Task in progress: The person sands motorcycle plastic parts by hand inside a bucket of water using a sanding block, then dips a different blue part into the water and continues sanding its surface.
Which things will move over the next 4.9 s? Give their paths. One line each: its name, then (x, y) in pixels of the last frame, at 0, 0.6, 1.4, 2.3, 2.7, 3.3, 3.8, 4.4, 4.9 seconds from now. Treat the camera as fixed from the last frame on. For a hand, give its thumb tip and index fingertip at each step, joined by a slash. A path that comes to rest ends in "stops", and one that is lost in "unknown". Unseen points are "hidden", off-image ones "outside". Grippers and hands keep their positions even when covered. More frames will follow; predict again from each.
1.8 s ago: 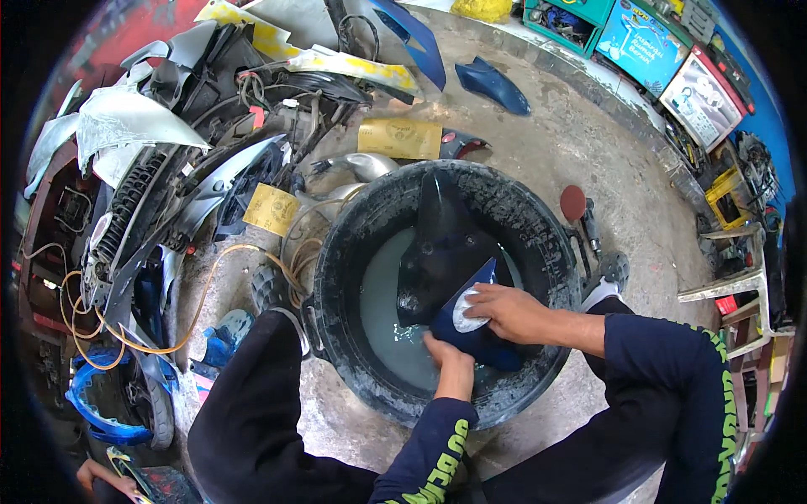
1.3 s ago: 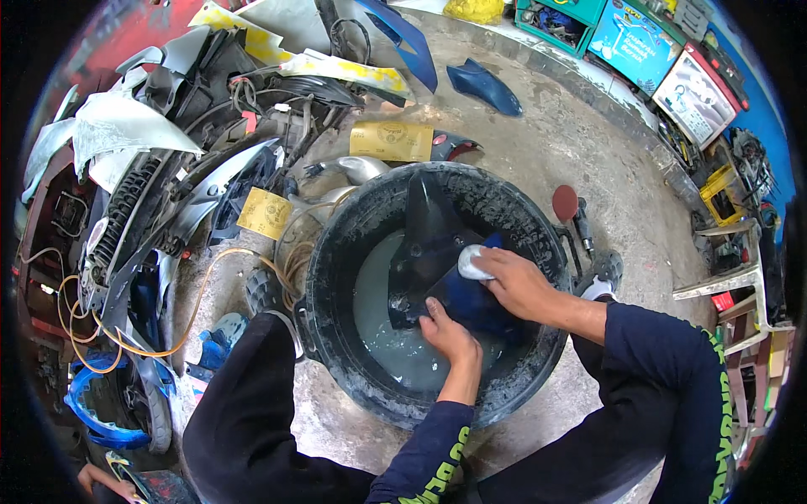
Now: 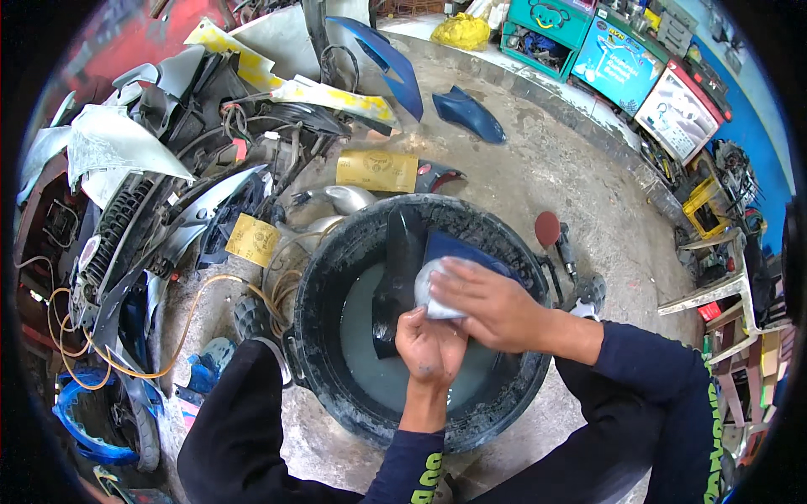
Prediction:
dark blue triangular plastic panel: (456, 256) (448, 273) (470, 250) (450, 256) (461, 280) (460, 242) (443, 257) (450, 244) (463, 254)
round white-grey sanding pad: (435, 289) (454, 243) (440, 293) (457, 282) (481, 252) (455, 283) (467, 268) (461, 281) (449, 294)
left hand: (419, 308)/(442, 269) (423, 300)/(449, 257) (417, 303)/(447, 270) (450, 324)/(456, 265) (455, 326)/(462, 260) (448, 326)/(457, 263) (444, 323)/(446, 260) (450, 326)/(445, 258) (447, 328)/(443, 264)
right hand: (461, 314)/(440, 290) (476, 275)/(459, 240) (472, 323)/(439, 302) (480, 303)/(447, 281) (489, 280)/(466, 249) (479, 303)/(447, 286) (482, 293)/(456, 266) (479, 305)/(448, 283) (469, 312)/(443, 293)

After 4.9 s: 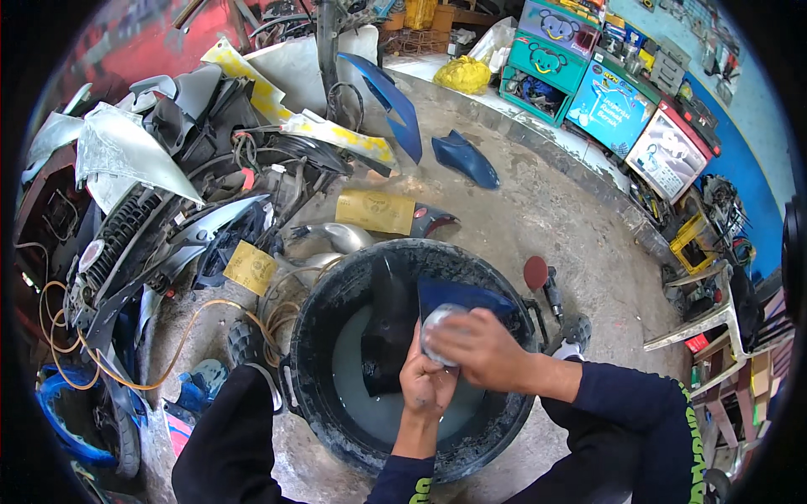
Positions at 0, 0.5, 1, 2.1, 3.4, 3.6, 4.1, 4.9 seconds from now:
dark blue triangular plastic panel: (456, 297) (444, 298) (454, 275) (440, 305) (435, 340) (472, 321) (449, 306) (446, 322)
round white-grey sanding pad: (441, 334) (468, 300) (450, 308) (463, 289) (454, 353) (455, 363) (446, 351) (465, 283)
left hand: (439, 365)/(437, 305) (442, 355)/(443, 297) (436, 361)/(434, 296) (437, 357)/(439, 294) (392, 364)/(450, 327) (398, 370)/(456, 335) (384, 363)/(436, 329) (393, 309)/(452, 287)
right hand: (459, 351)/(436, 333) (479, 330)/(457, 301) (463, 337)/(440, 311) (472, 315)/(456, 289) (472, 370)/(443, 350) (467, 383)/(444, 365) (454, 374)/(437, 349) (469, 300)/(460, 276)

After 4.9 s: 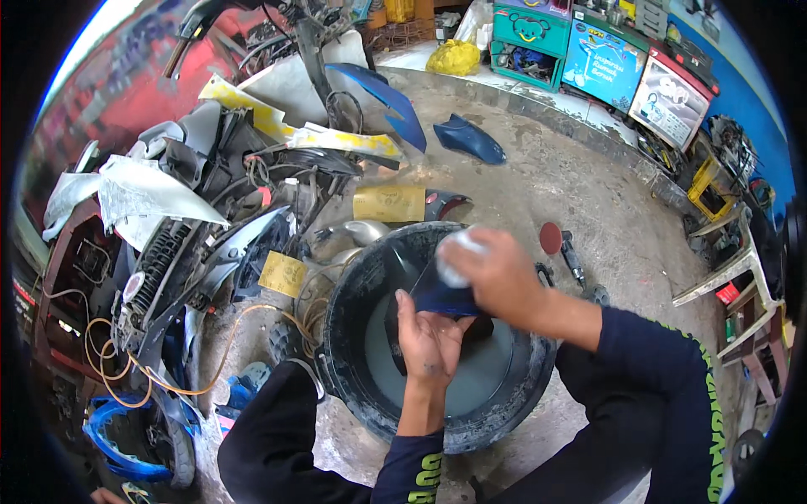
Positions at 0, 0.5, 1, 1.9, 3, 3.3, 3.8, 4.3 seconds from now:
dark blue triangular plastic panel: (445, 295) (443, 293) (440, 297) (433, 318) (445, 314) (436, 297) (453, 275) (459, 276)
round white-grey sanding pad: (458, 258) (463, 258) (459, 264) (447, 292) (464, 284) (453, 312) (450, 306) (446, 313)
left hand: (396, 289)/(448, 264) (400, 291)/(447, 267) (408, 298)/(453, 275) (406, 310)/(445, 284) (405, 314)/(441, 290) (414, 322)/(438, 299) (406, 319)/(446, 294) (399, 322)/(444, 295)
right hand: (464, 273)/(452, 253) (467, 282)/(451, 260) (459, 283)/(449, 259) (456, 315)/(439, 294) (468, 299)/(451, 277) (467, 325)/(440, 309) (458, 326)/(438, 307) (457, 329)/(438, 314)

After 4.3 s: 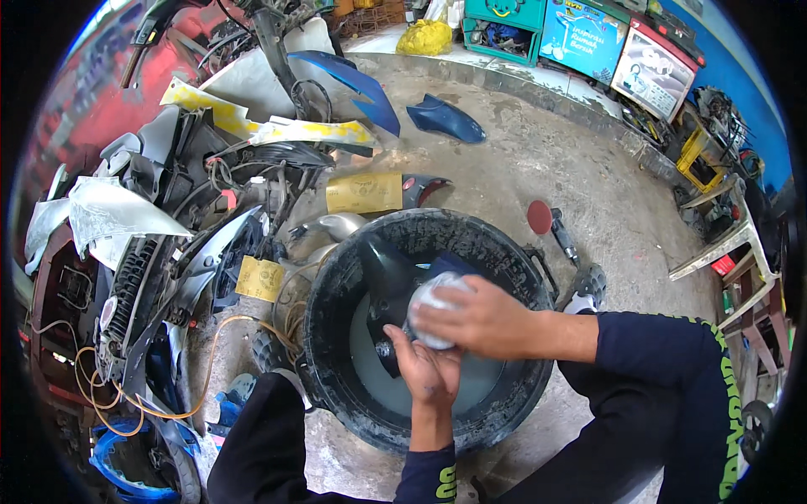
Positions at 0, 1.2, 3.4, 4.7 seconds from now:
dark blue triangular plastic panel: (446, 266) (411, 282) (409, 297) (394, 298)
round white-grey sanding pad: (435, 310) (435, 303) (458, 291) (432, 308)
left hand: (383, 323)/(432, 288) (384, 336)/(413, 290) (384, 315)/(405, 294) (381, 325)/(406, 301)
right hand: (449, 327)/(426, 312) (460, 321)/(420, 318) (474, 316)/(442, 298) (454, 347)/(423, 322)

